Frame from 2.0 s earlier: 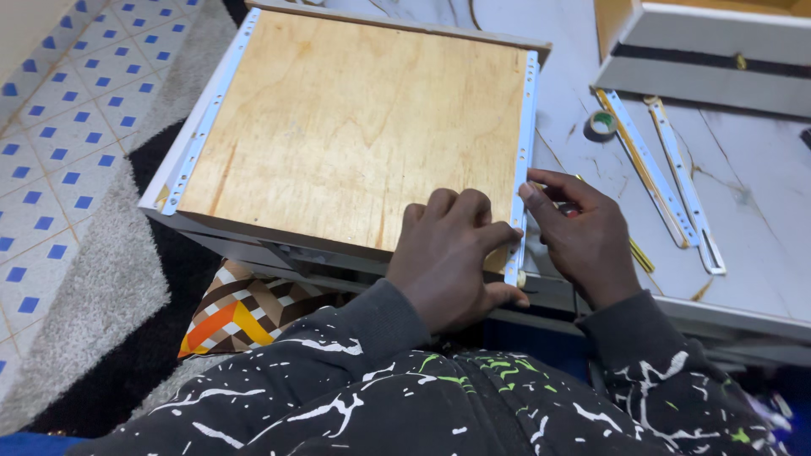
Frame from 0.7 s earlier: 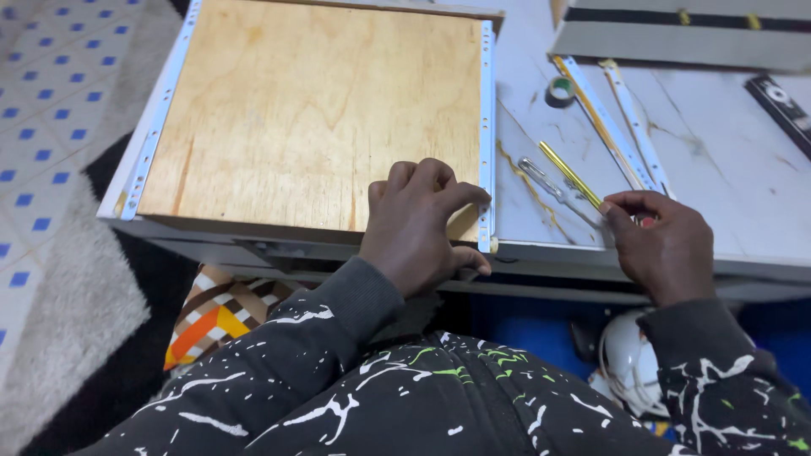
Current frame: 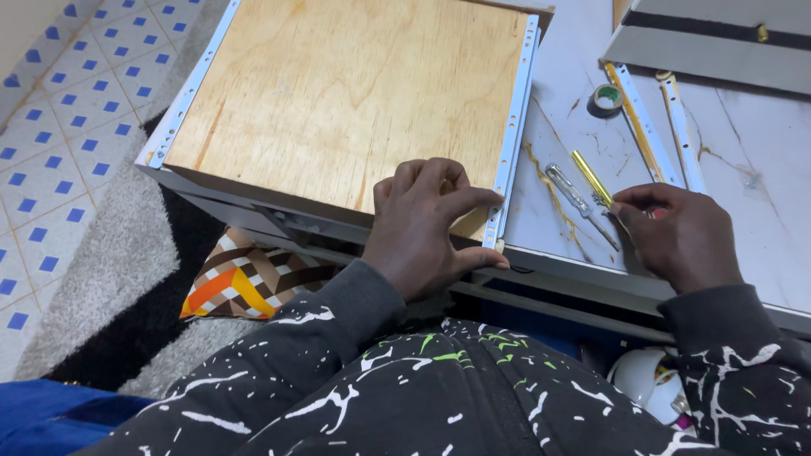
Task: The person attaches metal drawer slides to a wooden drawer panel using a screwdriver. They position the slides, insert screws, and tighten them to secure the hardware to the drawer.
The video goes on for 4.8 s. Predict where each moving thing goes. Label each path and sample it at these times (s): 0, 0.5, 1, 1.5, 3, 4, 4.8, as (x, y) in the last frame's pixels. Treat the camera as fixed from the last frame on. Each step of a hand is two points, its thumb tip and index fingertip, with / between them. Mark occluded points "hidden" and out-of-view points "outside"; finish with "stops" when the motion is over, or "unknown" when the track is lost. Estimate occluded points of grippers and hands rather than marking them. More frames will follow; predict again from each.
red-handled screwdriver: (655, 214) (637, 218) (599, 119) (591, 104) (559, 97) (585, 102) outside
small metal screw: hidden hidden hidden (533, 60) (532, 46) stops
left hand: (507, 271)/(494, 205) (508, 268)/(493, 205) (507, 268)/(494, 206) (507, 268)/(494, 208) (533, 139)/(532, 103) (533, 122)/(525, 101) (535, 121)/(529, 101)
right hand: (615, 210)/(621, 204) (605, 216)/(607, 216) (557, 45)/(559, 51) (534, 50)/(540, 52) (527, 33)/(537, 44) outside/(576, 32) outside

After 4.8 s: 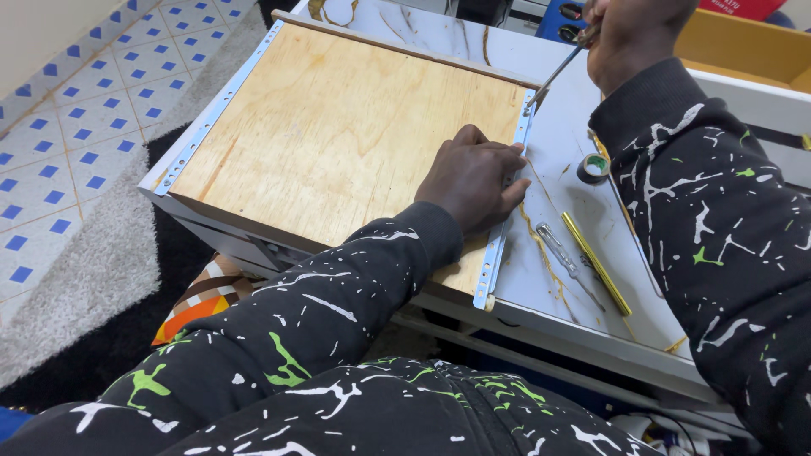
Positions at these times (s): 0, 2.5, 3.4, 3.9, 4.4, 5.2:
red-handled screwdriver: (580, 46) (558, 38) (612, 198) (639, 277) (627, 290) (628, 313)
left hand: (526, 185)/(521, 166) (524, 185)/(518, 168) (525, 183)/(521, 161) (526, 194)/(521, 158) (463, 282)/(456, 238) (494, 328)/(457, 276)
right hand: outside/(616, 9) (548, 2)/outside unknown

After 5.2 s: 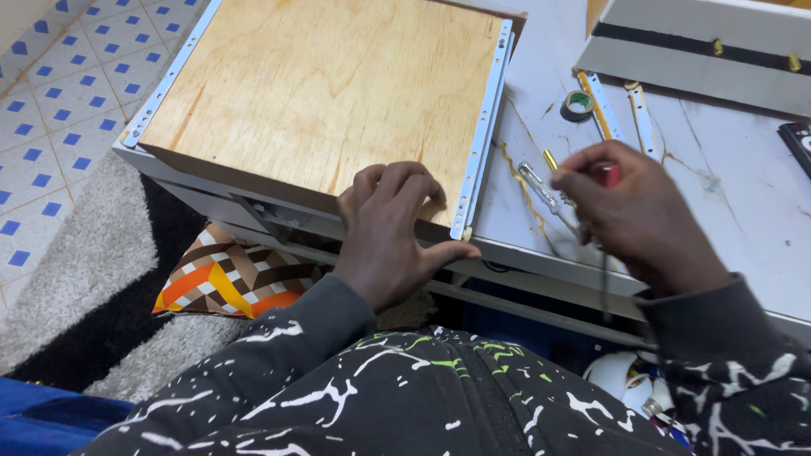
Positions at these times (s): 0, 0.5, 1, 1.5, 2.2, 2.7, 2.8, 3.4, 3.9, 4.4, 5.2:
red-handled screwdriver: (607, 234) (531, 254) (519, 246) (518, 246) (515, 257) (527, 255) (524, 256) (517, 259) (521, 266) (525, 261) (522, 256)
small metal screw: (554, 181) (471, 212) (462, 211) hidden hidden hidden hidden (463, 212) (470, 224) hidden hidden
right hand: (558, 179)/(561, 180) (473, 219)/(480, 215) (466, 218)/(474, 216) (463, 206)/(473, 206) (464, 220)/(470, 220) (476, 218)/(475, 220) (475, 220)/(474, 221) (471, 219)/(473, 220) (481, 222)/(479, 222) (468, 223)/(478, 224) (466, 219)/(473, 231)

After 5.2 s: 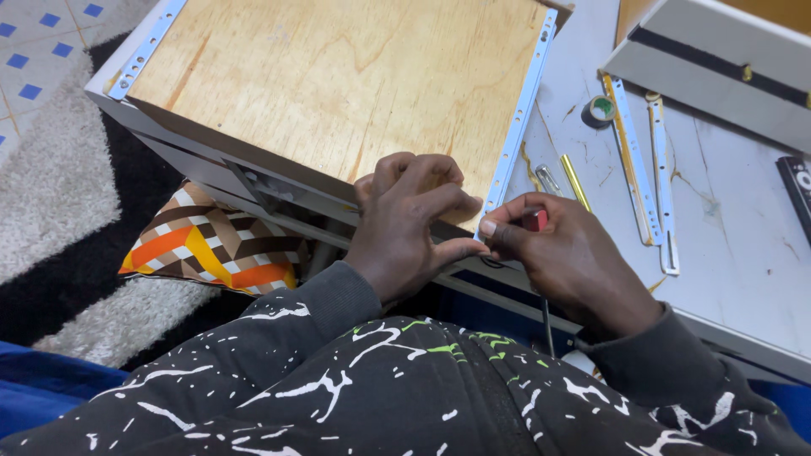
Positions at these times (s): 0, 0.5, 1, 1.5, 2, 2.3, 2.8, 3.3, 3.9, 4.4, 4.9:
red-handled screwdriver: (542, 272) (548, 275) (546, 274) (536, 276) (527, 278) (531, 278) (544, 277) (541, 275) (537, 274) (535, 241) (538, 243)
left hand: (483, 258)/(469, 212) (478, 242)/(478, 230) (482, 236)/(480, 226) (479, 232)/(474, 223) (483, 230)/(478, 222) (482, 237)/(474, 225) (480, 238)/(475, 225) (475, 249)/(472, 227) (483, 260)/(464, 222) stops
right hand: (489, 227)/(493, 239) (500, 229)/(499, 233) (496, 227)/(501, 230) (496, 226)/(499, 237) (498, 226)/(482, 231) (497, 226)/(484, 236) (498, 222)/(501, 225) (494, 225)/(503, 226) (503, 221)/(508, 221) (490, 233)/(490, 223) (495, 229)/(496, 228)

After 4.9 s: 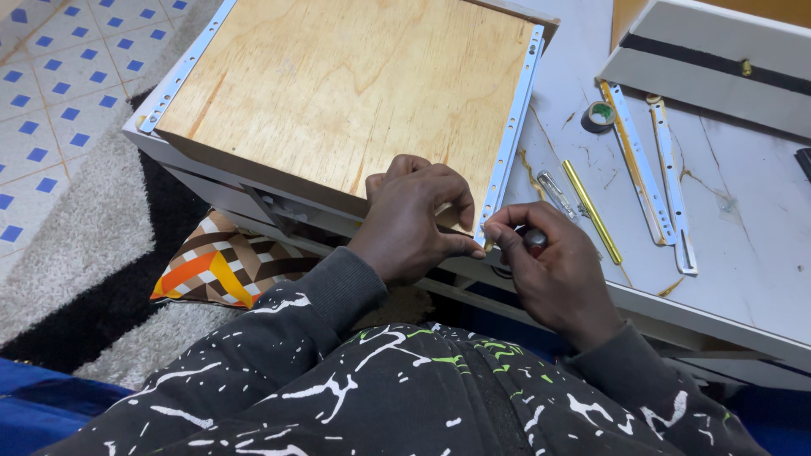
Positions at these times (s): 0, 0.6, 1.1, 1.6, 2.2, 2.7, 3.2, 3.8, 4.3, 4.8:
red-handled screwdriver: (535, 242) (527, 246) (531, 258) (527, 262) (538, 278) (554, 276) (574, 183) (531, 178) (522, 179) (548, 165)
left hand: (484, 260)/(460, 227) (481, 260)/(470, 232) (476, 239)/(467, 230) (476, 235)/(468, 227) (483, 243)/(475, 231) stops
right hand: (491, 231)/(493, 230) (491, 235)/(493, 234) (490, 228)/(488, 237) (485, 227)/(487, 234) (490, 230)/(499, 235) (536, 193)/(525, 204) (763, 68)/(670, 134) (625, 80)/(563, 84) (533, 68)/(529, 96) (568, 58)/(553, 75)

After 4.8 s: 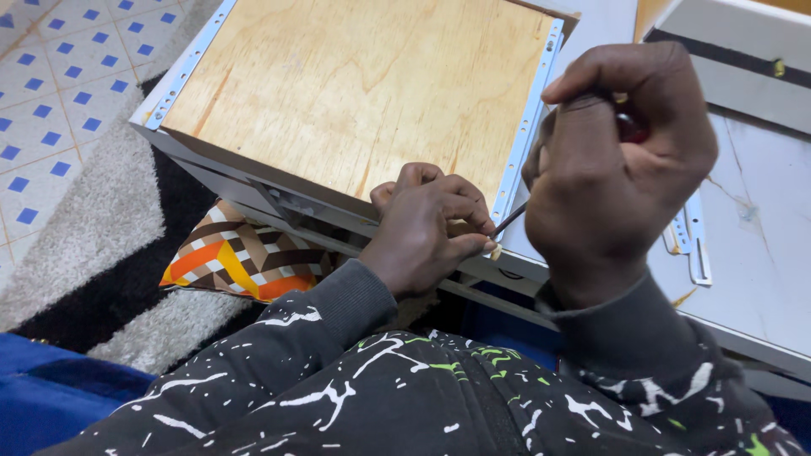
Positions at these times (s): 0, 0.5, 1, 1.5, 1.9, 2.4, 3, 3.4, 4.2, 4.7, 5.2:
red-handled screwdriver: (558, 184) (536, 191) (567, 174) (644, 168) (567, 277) (550, 276) (548, 272) (552, 269) (559, 266) (579, 271) (667, 247)
white metal drawer slide: (526, 132) (508, 187) (527, 132) (529, 132) (529, 139) (532, 147) (534, 151) (538, 146) stops
left hand: (490, 252)/(484, 239) (492, 254)/(489, 241) (492, 254)/(486, 241) (489, 237)/(483, 230) (472, 210)/(476, 199) (473, 234)/(489, 220) (485, 236)/(484, 233) (484, 233)/(484, 233) (490, 227)/(488, 219) (490, 238)/(479, 218) (504, 244)/(499, 231)
right hand: (582, 71)/(565, 90) (527, 93)/(489, 33) (655, 39)/(589, 80) (759, 13)/(708, 105) (499, 265)/(509, 231) (484, 267)/(517, 237) (483, 269)/(517, 238) (492, 263)/(513, 240) (507, 244)/(508, 231) (515, 264)/(501, 230) (614, 228)/(629, 218)

